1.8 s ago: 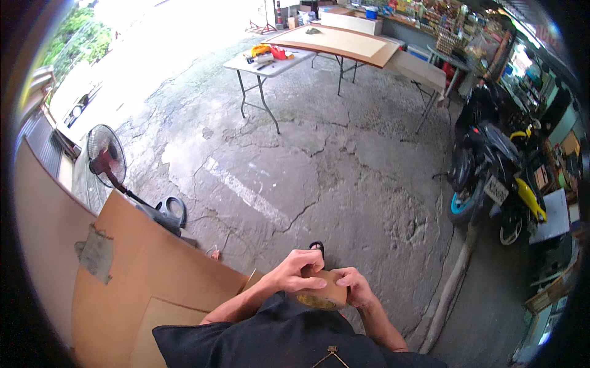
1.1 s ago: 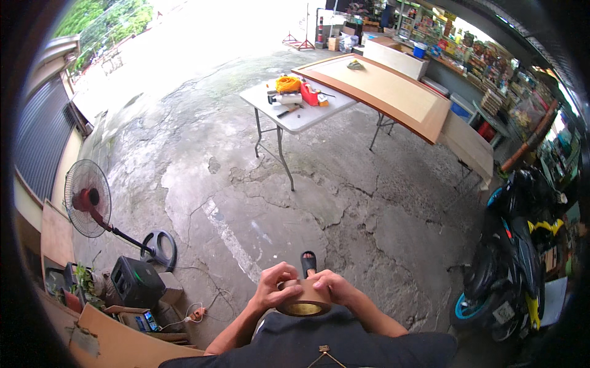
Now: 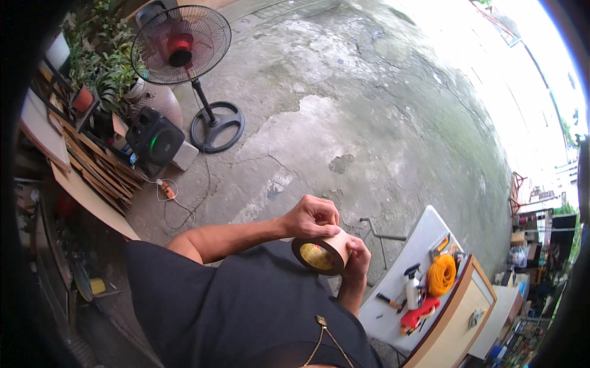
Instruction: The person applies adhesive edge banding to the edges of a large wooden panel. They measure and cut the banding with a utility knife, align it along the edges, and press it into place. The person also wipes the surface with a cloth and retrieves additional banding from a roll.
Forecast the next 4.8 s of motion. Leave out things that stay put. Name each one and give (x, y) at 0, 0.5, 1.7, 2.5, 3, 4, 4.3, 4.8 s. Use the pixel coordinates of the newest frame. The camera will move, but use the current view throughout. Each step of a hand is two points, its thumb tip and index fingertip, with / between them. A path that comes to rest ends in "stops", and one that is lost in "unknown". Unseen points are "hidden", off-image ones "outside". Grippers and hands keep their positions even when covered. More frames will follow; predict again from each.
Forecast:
roll of brown adhesive tape: (321, 252) (407, 171) (497, 187) (520, 239) (516, 267) (507, 294) (511, 296) (507, 290)
left hand: (337, 231)/(328, 228) (405, 151)/(409, 149) (504, 181)/(506, 182) (525, 241)/(524, 243) (521, 270)/(520, 271) (516, 304)/(515, 304) (515, 299)/(511, 303) (507, 294)/(506, 294)
right hand: (353, 242)/(330, 233) (415, 164)/(403, 162) (495, 197)/(492, 191) (517, 250)/(516, 244) (511, 278)/(511, 272) (501, 304)/(506, 299) (501, 304)/(506, 299) (507, 287)/(502, 294)

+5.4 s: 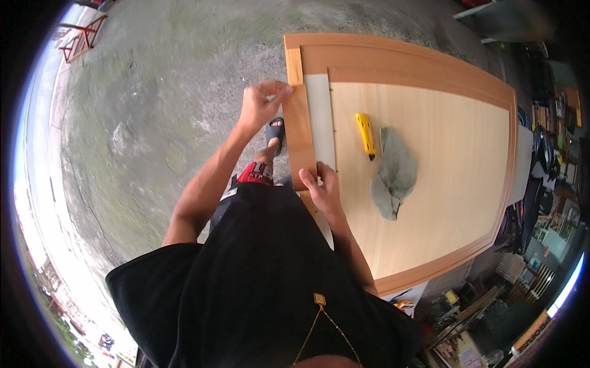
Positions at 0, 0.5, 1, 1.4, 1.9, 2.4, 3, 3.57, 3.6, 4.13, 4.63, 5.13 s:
roll of brown adhesive tape: (305, 173) (302, 87) (305, 85) (303, 83) (303, 83) (302, 82) (306, 93) (314, 195) (313, 196) (315, 215) (318, 208) (319, 208)
left hand: (289, 90)/(286, 89) (290, 44)/(285, 37) (296, 47)/(296, 43) (295, 46)/(294, 42) (297, 44)/(295, 37) (288, 45)/(288, 42) (322, 44)/(309, 43) (318, 29)/(306, 35) (319, 29)/(306, 35) (320, 31)/(313, 34) (319, 36)/(318, 35) (322, 34)/(318, 31)
right hand: (302, 169)/(305, 170) (300, 82)/(304, 87) (301, 81)/(305, 87) (301, 79)/(305, 88) (301, 81)/(304, 87) (302, 81)/(303, 86) (292, 111)/(303, 104) (307, 213)/(318, 203) (308, 212)/(318, 202) (311, 202)/(306, 207) (318, 182)/(308, 203) (320, 182)/(309, 202)

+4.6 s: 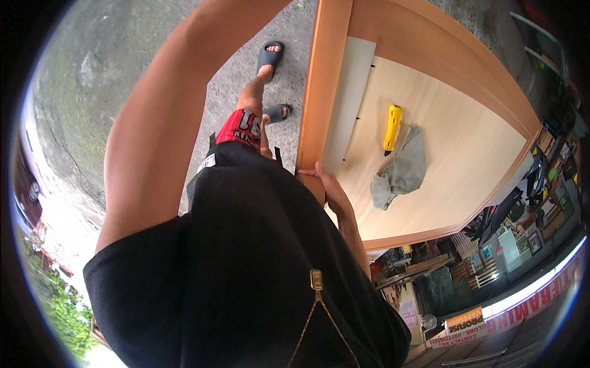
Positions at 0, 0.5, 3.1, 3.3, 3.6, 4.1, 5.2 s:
roll of brown adhesive tape: (312, 188) (312, 186) (290, 267) (292, 268) (291, 266) (287, 266) (284, 259)
right hand: (318, 161)/(300, 175) (319, 159)/(301, 173) (289, 265)/(293, 264) (289, 268)/(294, 263) (286, 269)/(287, 263) (285, 266)/(284, 261) (281, 259)/(282, 253)

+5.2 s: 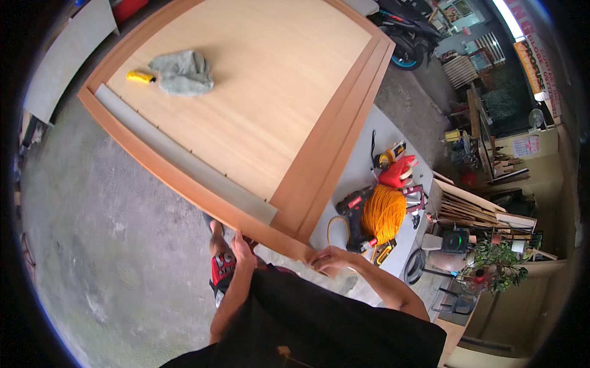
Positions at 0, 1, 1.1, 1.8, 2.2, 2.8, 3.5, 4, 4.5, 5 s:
roll of brown adhesive tape: (322, 263) (315, 259) (314, 260) (314, 262) (314, 261) (313, 261) (314, 262) (314, 262) (311, 260) (308, 250)
left hand: (236, 220)/(243, 219) (215, 225)/(246, 219) (215, 225)/(246, 219) (215, 225)/(245, 219) (215, 224)/(245, 217) (215, 224)/(245, 218) (215, 225)/(248, 219) (216, 226)/(248, 219) (216, 225)/(247, 220) (267, 234)/(252, 213)
right hand: (317, 266)/(310, 260) (313, 264)/(307, 259) (312, 264)/(306, 259) (312, 264)/(306, 260) (312, 264)/(306, 260) (311, 265)/(306, 261) (313, 267)/(308, 263) (312, 266)/(307, 262) (311, 264)/(306, 262) (305, 254)/(301, 256)

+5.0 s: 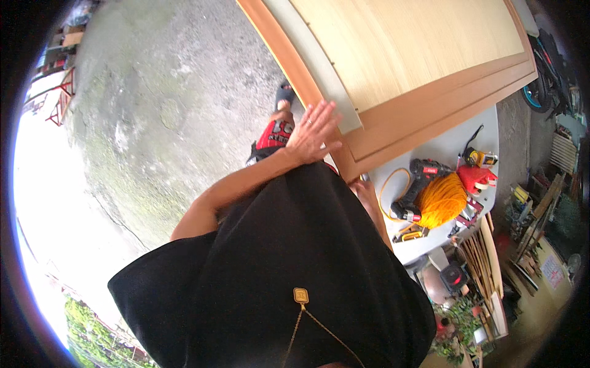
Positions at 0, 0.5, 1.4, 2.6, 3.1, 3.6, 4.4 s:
roll of brown adhesive tape: (358, 183) (347, 167) hidden hidden hidden hidden (326, 164)
left hand: (338, 142)/(338, 113) (263, 65)/(265, 55) (266, 42)/(274, 36) (267, 42)/(276, 36) (276, 42)/(289, 38) (282, 39)/(286, 37) (273, 10)/outside
right hand: (352, 185)/(347, 183) (340, 163)/(345, 164) (275, 58)/(279, 56) (278, 57)/(283, 55) (257, 67)/(267, 68) (269, 65)/(275, 70) (341, 187)/(360, 189)

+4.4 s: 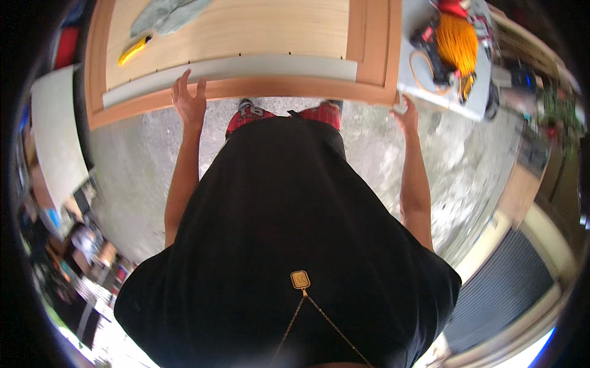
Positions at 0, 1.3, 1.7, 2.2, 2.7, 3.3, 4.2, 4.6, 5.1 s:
left hand: (205, 79)/(189, 70) (294, 86)/(279, 95) (293, 87)/(279, 94) (283, 89)/(282, 92) (277, 89)/(282, 92) stops
right hand: (390, 110)/(402, 96) (358, 67)/(360, 60) (364, 64)/(365, 57) (359, 63)/(362, 57) (327, 76)/(326, 66) (291, 79)/(294, 75) (276, 80)/(277, 76) stops

